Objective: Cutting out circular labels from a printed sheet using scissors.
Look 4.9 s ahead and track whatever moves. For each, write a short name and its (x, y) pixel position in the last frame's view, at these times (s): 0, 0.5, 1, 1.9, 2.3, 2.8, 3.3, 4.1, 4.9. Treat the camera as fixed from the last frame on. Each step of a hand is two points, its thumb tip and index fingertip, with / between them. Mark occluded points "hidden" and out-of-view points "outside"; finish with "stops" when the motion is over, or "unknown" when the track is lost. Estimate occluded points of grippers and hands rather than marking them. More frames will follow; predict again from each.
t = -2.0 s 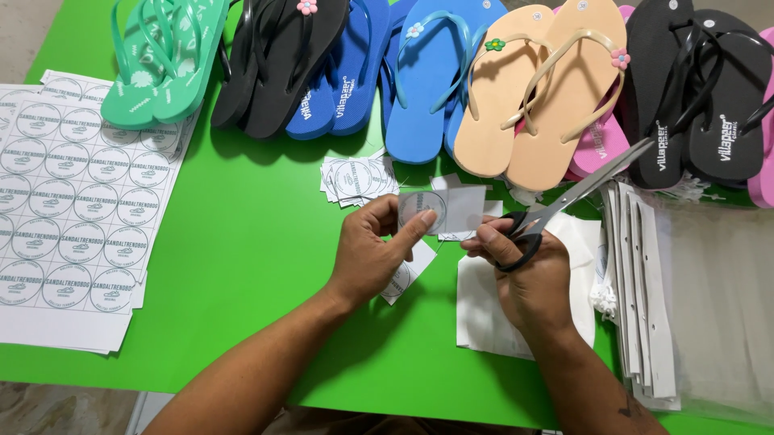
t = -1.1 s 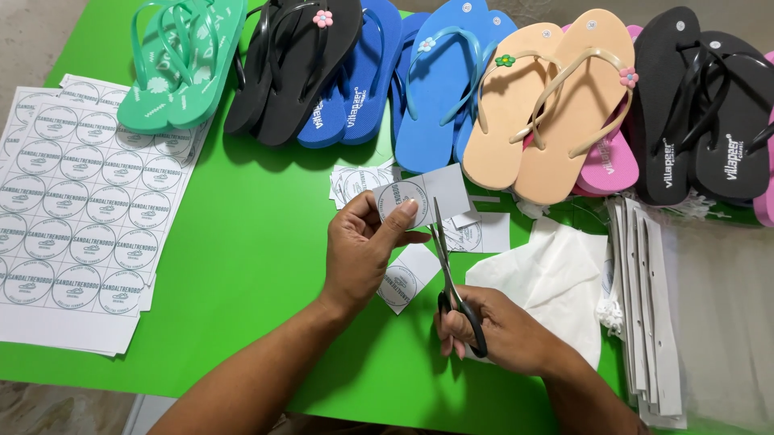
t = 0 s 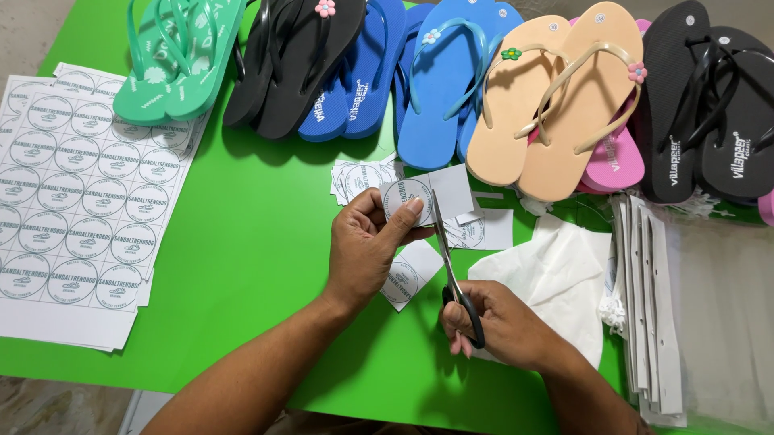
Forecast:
paper label with round logo: (421, 199) (419, 198) (418, 197) (416, 207) (416, 207) (418, 211) stops
left hand: (417, 205)/(395, 228) (415, 205)/(407, 215) (414, 203)/(412, 209) (416, 202)/(411, 210) (415, 203)/(411, 211) (420, 206)/(415, 216) (423, 210)/(416, 221) (426, 211)/(417, 223) (429, 207)/(423, 213)

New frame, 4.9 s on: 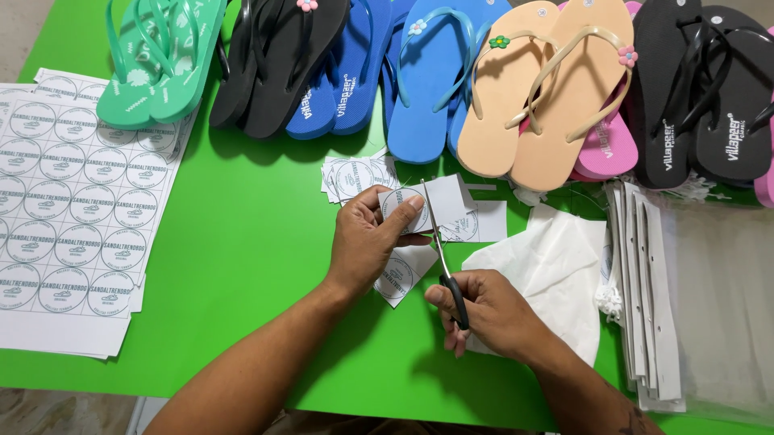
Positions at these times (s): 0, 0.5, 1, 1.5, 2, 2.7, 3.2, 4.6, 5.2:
black-handled scissors: (443, 259) (517, 217) (524, 216) (526, 217) (485, 233) (471, 237) (514, 217) (556, 218) (554, 220)
paper label with round logo: (409, 209) (407, 213) (447, 231) (452, 226) (412, 193) (392, 167) (375, 181) stops
paper label with round logo: (404, 271) (404, 271) (404, 271) (404, 271) (404, 271) (404, 271) (404, 271) (470, 237) (466, 243)
left hand: (418, 202)/(413, 208) (422, 201)/(418, 209) (449, 245)/(436, 206) (448, 235)/(438, 233) (415, 199)/(403, 214) (396, 175)/(383, 180) (366, 174)/(355, 185) (418, 204)/(410, 171) (447, 239)/(435, 245)
right hand: (425, 292)/(445, 316) (461, 245)/(459, 259) (462, 248)/(468, 244) (463, 248)/(470, 250) (460, 263)/(457, 281) (466, 276)/(439, 287) (508, 251)/(467, 263) (474, 237)/(514, 225) (473, 242)/(514, 226)

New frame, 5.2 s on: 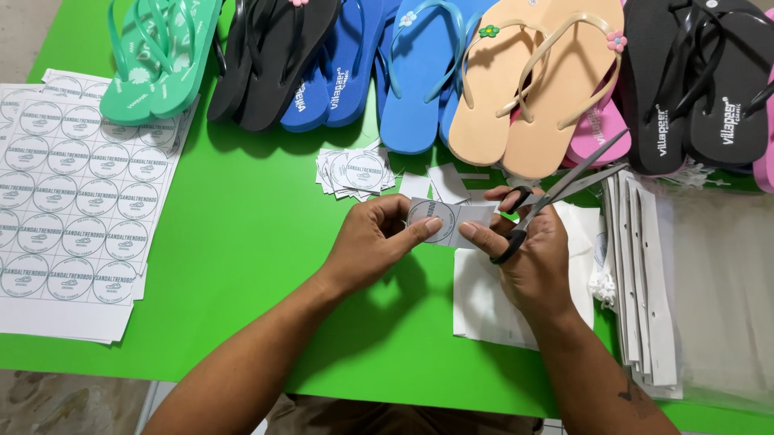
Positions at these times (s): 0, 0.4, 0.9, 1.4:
black-handled scissors: (541, 203) (548, 198) (439, 244) (431, 252)
paper label with round logo: (450, 225) (440, 210) (369, 149) (391, 174)
left hand: (436, 224)/(425, 231) (433, 214)/(421, 224) (367, 164)/(366, 166) (391, 185)/(384, 195)
right hand: (462, 227)/(502, 211) (480, 212)/(507, 209) (436, 287)/(425, 305) (419, 290)/(432, 306)

